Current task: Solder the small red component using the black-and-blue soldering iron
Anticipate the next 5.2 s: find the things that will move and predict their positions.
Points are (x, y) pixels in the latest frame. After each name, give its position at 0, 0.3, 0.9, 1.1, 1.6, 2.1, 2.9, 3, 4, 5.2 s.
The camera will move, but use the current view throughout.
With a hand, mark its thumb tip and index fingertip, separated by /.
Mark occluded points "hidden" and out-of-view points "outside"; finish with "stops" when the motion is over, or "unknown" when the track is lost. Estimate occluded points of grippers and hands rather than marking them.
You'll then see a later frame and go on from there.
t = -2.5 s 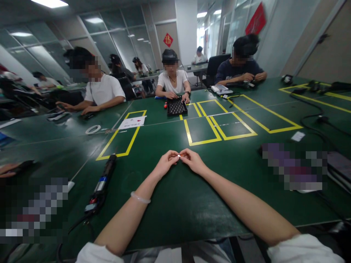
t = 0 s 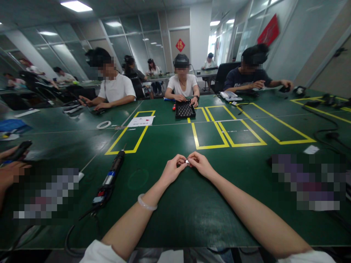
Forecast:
black-and-blue soldering iron: (110, 178) (110, 178) (110, 178) (110, 178) (109, 178) (128, 170) (177, 152) (177, 152) (177, 150) (109, 173)
small red component: (187, 161) (186, 161) (185, 161) (184, 162) (184, 164) (183, 165) (184, 162) (184, 163) (180, 163) (106, 191)
left hand: (187, 164)/(187, 161) (185, 163)/(185, 161) (162, 165)/(164, 150) (126, 182)/(122, 161) (101, 208)/(99, 184) (130, 192)/(127, 175) (183, 173)/(176, 160) (183, 173)/(176, 160) (183, 163)/(175, 159) (108, 191)/(105, 181)
right hand: (188, 160)/(189, 160) (187, 163)/(187, 161) (187, 164)/(187, 162) (187, 164)/(186, 162) (187, 165)/(186, 163) (186, 166)/(185, 164) (187, 164)/(187, 162) (187, 165)/(186, 162) (187, 165)/(180, 163) (186, 166)/(182, 166)

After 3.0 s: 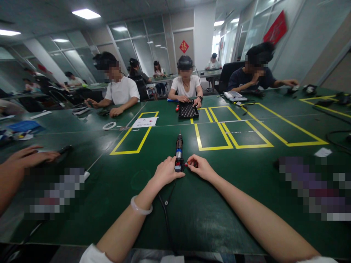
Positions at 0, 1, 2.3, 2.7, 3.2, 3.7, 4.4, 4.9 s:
black-and-blue soldering iron: (179, 153) (179, 151) (112, 173) (110, 176) stops
small red component: (186, 164) (182, 164) (110, 190) (108, 188) (146, 168) (187, 161) stops
left hand: (185, 174)/(179, 161) (185, 164)/(177, 160) (112, 191)/(110, 181) (112, 192)/(108, 189) (147, 172)/(147, 170) (190, 159)/(190, 158) (189, 164)/(188, 162) (187, 166)/(186, 161)

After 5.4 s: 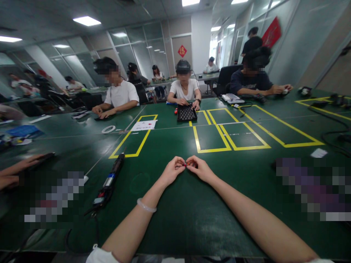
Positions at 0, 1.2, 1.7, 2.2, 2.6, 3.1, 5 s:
black-and-blue soldering iron: (110, 180) (110, 180) (110, 180) (112, 178) (143, 167) (177, 155) (150, 167)
small red component: (185, 165) (185, 166) (185, 167) (184, 168) (183, 169) (187, 164) (145, 184)
left hand: (186, 168)/(185, 163) (181, 172)/(182, 161) (108, 197)/(101, 179) (115, 198)/(111, 186) (149, 187)/(144, 174) (185, 174)/(177, 165) (148, 184)/(143, 176)

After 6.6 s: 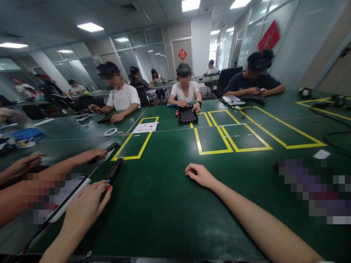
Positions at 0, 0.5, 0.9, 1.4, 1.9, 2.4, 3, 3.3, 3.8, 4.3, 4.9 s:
black-and-blue soldering iron: (111, 176) (111, 176) (111, 176) (111, 176) (111, 176) (111, 176) (104, 186) (110, 185) (147, 174) (179, 159) (181, 159)
small red component: (109, 188) (180, 170) (188, 168) (187, 169) (186, 169) (186, 170) (186, 171) (185, 171) (186, 171) (189, 168) (185, 171)
left hand: (113, 191)/(111, 188) (182, 165)/(186, 162) (189, 166)/(190, 165) (188, 172)/(186, 169) (188, 172)/(186, 167) (126, 187)/(117, 168) (99, 211)/(100, 193) (111, 206)/(108, 191) (150, 195)/(145, 183) (185, 181)/(177, 170) (187, 179)/(179, 167)
right hand: (189, 174)/(186, 174) (189, 170)/(188, 168) (188, 169)/(188, 168) (188, 169)/(189, 169) (188, 171)/(187, 169) (187, 172)/(187, 170) (187, 172)/(187, 170) (187, 173)/(187, 171) (187, 173)/(187, 171) (191, 169)/(191, 168) (188, 173)/(186, 171)

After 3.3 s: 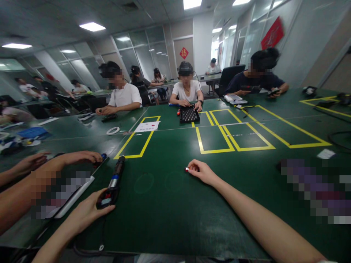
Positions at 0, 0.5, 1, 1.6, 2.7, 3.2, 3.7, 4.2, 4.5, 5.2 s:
black-and-blue soldering iron: (114, 182) (150, 172) (181, 157) (182, 158) (167, 163) (125, 177) (114, 181) stops
small red component: (187, 169) (187, 170) (191, 166) (187, 170) (163, 179) (122, 194) (111, 198) (142, 178) (183, 170) (188, 169)
left hand: (114, 203)/(111, 188) (152, 193)/(147, 181) (187, 179)/(179, 169) (188, 178)/(180, 165) (166, 180)/(161, 167) (124, 193)/(119, 182) (115, 198)/(112, 191) (143, 182)/(144, 179) (185, 167)/(187, 164) (190, 168)/(189, 170)

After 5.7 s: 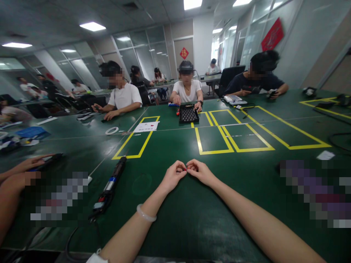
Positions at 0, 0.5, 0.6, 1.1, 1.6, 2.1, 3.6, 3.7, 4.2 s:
black-and-blue soldering iron: (110, 184) (110, 184) (110, 184) (109, 185) (121, 178) (163, 164) (179, 156) (179, 157) (149, 169)
small red component: (186, 169) (186, 171) (185, 172) (185, 172) (184, 173) (185, 171) (181, 168) (180, 169) (147, 186)
left hand: (188, 172)/(186, 169) (161, 184)/(159, 166) (143, 186)/(139, 167) (103, 212)/(103, 194) (121, 202)/(121, 183) (164, 187)/(161, 169) (186, 170)/(179, 161) (183, 171)/(177, 162) (150, 185)/(145, 172)

